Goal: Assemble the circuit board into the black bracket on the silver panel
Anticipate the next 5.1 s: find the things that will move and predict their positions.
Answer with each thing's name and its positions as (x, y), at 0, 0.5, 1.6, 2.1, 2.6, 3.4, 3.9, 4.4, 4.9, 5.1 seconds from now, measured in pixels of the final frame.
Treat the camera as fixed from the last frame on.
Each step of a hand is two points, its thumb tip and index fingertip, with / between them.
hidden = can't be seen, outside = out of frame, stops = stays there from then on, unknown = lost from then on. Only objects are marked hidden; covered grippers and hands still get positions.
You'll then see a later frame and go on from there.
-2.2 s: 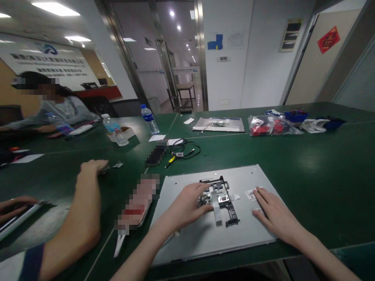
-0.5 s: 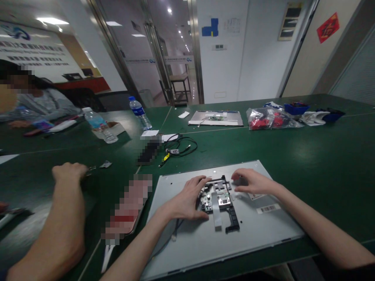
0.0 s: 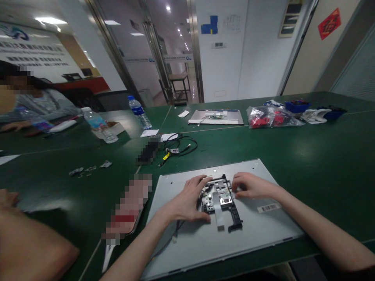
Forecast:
black plastic bracket: (231, 202) (231, 203) (232, 205) (232, 205) (231, 205) (228, 185) stops
left hand: (210, 222)/(213, 179) (214, 209)/(218, 196) (213, 201)/(217, 202) (216, 202)/(218, 203) (219, 211)/(219, 205) (217, 212)/(221, 202) (218, 211)/(221, 202) (218, 207)/(221, 202) (219, 210)/(219, 211) (218, 211)/(219, 212)
right hand: (237, 197)/(236, 194) (228, 202)/(224, 198) (223, 213)/(223, 200) (223, 210)/(223, 197) (221, 210)/(223, 198) (222, 226)/(225, 219) stops

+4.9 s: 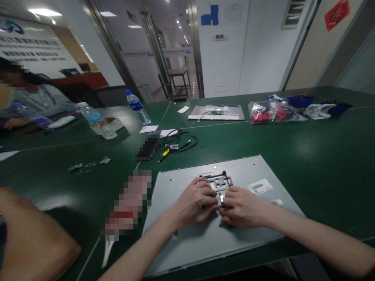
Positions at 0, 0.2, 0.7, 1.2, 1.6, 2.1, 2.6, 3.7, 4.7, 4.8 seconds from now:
black plastic bracket: (228, 183) (228, 182) (228, 183) (228, 182) (227, 182) (227, 181) (231, 203) (233, 201) (233, 208) (233, 211)
left hand: (219, 207)/(218, 208) (217, 208)/(218, 209) (218, 208)/(219, 208) (217, 209)/(219, 208) (218, 208)/(219, 208) (218, 208)/(218, 208) (220, 207)/(220, 208) (220, 212)/(222, 202) stops
right hand: (221, 221)/(223, 215) (221, 221)/(224, 215) (223, 224)/(227, 220) (224, 216)/(228, 213) (223, 217)/(227, 214) (223, 217)/(231, 214) (224, 206)/(221, 192) (241, 181)/(231, 183) (225, 200)/(221, 195) (224, 202)/(219, 197)

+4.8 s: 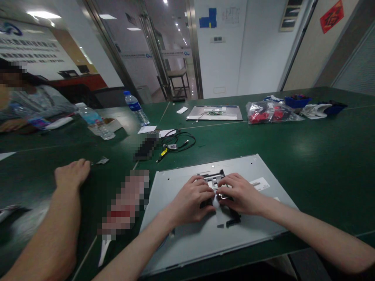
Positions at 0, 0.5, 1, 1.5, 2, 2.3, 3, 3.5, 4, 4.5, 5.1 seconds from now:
black plastic bracket: (230, 209) (229, 205) (229, 203) (229, 202) (229, 202) (229, 202) (230, 201) (232, 211) stops
left hand: (216, 209)/(218, 198) (217, 207)/(218, 199) (218, 209)/(217, 201) (218, 211)/(217, 206) (216, 210)/(218, 205) (216, 209)/(218, 204) (216, 205)/(218, 204) (216, 206)/(219, 202) (215, 205)/(216, 198) stops
right hand: (221, 201)/(216, 195) (221, 209)/(216, 201) (222, 206)/(215, 194) (222, 206)/(214, 191) (220, 208)/(213, 189) (221, 207)/(213, 190) (222, 203)/(214, 191) stops

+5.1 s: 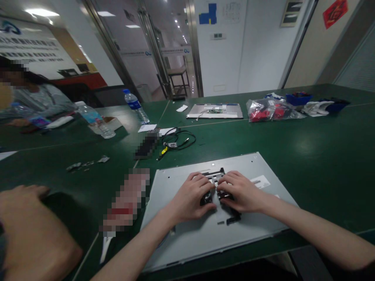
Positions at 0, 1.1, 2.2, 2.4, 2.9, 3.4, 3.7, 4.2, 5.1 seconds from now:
black plastic bracket: (231, 209) (231, 214) (231, 205) (231, 206) (230, 203) stops
right hand: (223, 200)/(217, 192) (219, 209)/(216, 205) (226, 216)/(222, 217) (226, 216)/(225, 218) (226, 207)/(223, 208) (220, 206)/(216, 201) (220, 208)/(217, 201) (219, 207)/(214, 199) (220, 204)/(215, 197)

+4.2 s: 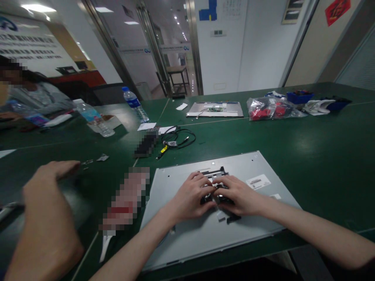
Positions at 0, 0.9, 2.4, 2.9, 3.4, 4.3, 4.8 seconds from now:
black plastic bracket: (230, 201) (230, 200) (231, 203) (231, 210) (231, 208) (232, 207) (231, 197)
left hand: (217, 204)/(216, 195) (215, 204)/(219, 195) (213, 194)/(215, 193) (212, 193)/(214, 192) (215, 196)/(215, 193) (216, 208)/(214, 196) (215, 206)/(216, 194)
right hand: (219, 206)/(214, 199) (221, 203)/(215, 196) (220, 205)/(216, 203) (220, 203)/(216, 200) (221, 202)/(215, 195) (220, 199)/(215, 188) (220, 204)/(216, 194)

